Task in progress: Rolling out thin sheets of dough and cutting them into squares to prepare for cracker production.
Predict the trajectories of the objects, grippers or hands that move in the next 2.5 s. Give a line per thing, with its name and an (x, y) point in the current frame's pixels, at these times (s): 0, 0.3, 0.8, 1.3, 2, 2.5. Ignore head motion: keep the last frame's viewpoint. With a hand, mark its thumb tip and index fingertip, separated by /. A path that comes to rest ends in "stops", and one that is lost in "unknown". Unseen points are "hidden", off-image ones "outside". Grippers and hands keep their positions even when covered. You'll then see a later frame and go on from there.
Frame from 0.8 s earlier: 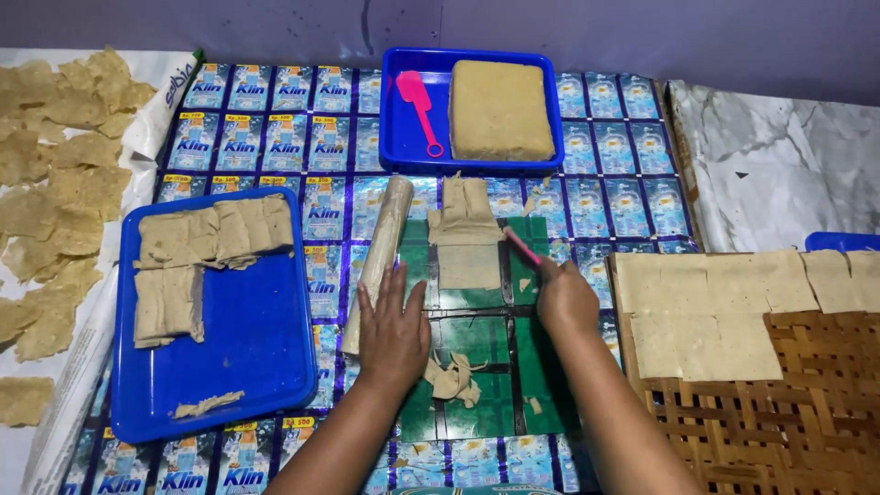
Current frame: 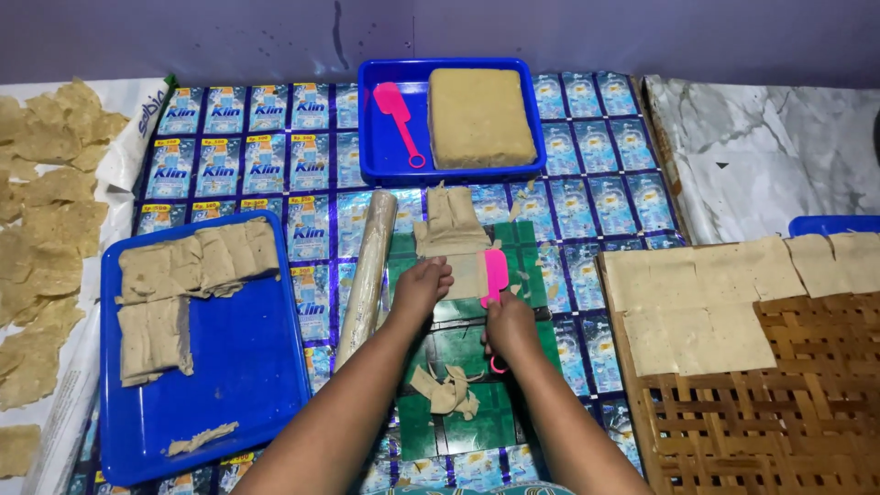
pink plastic spatula: (496, 296) (444, 290) (495, 295) (507, 294) stops
thin square dough sheet: (463, 275) (435, 268) (425, 275) (507, 315) (772, 318) (783, 315)
left hand: (436, 263)/(443, 260) (399, 252)/(433, 258) (422, 257)/(420, 254) (486, 285)/(496, 281) (567, 414)/(570, 371) (577, 416)/(576, 372)
right hand: (484, 303)/(484, 315) (455, 326)/(454, 301) (489, 333)/(505, 310) (573, 314)/(541, 312) (828, 326)/(797, 307) (823, 339)/(812, 332)

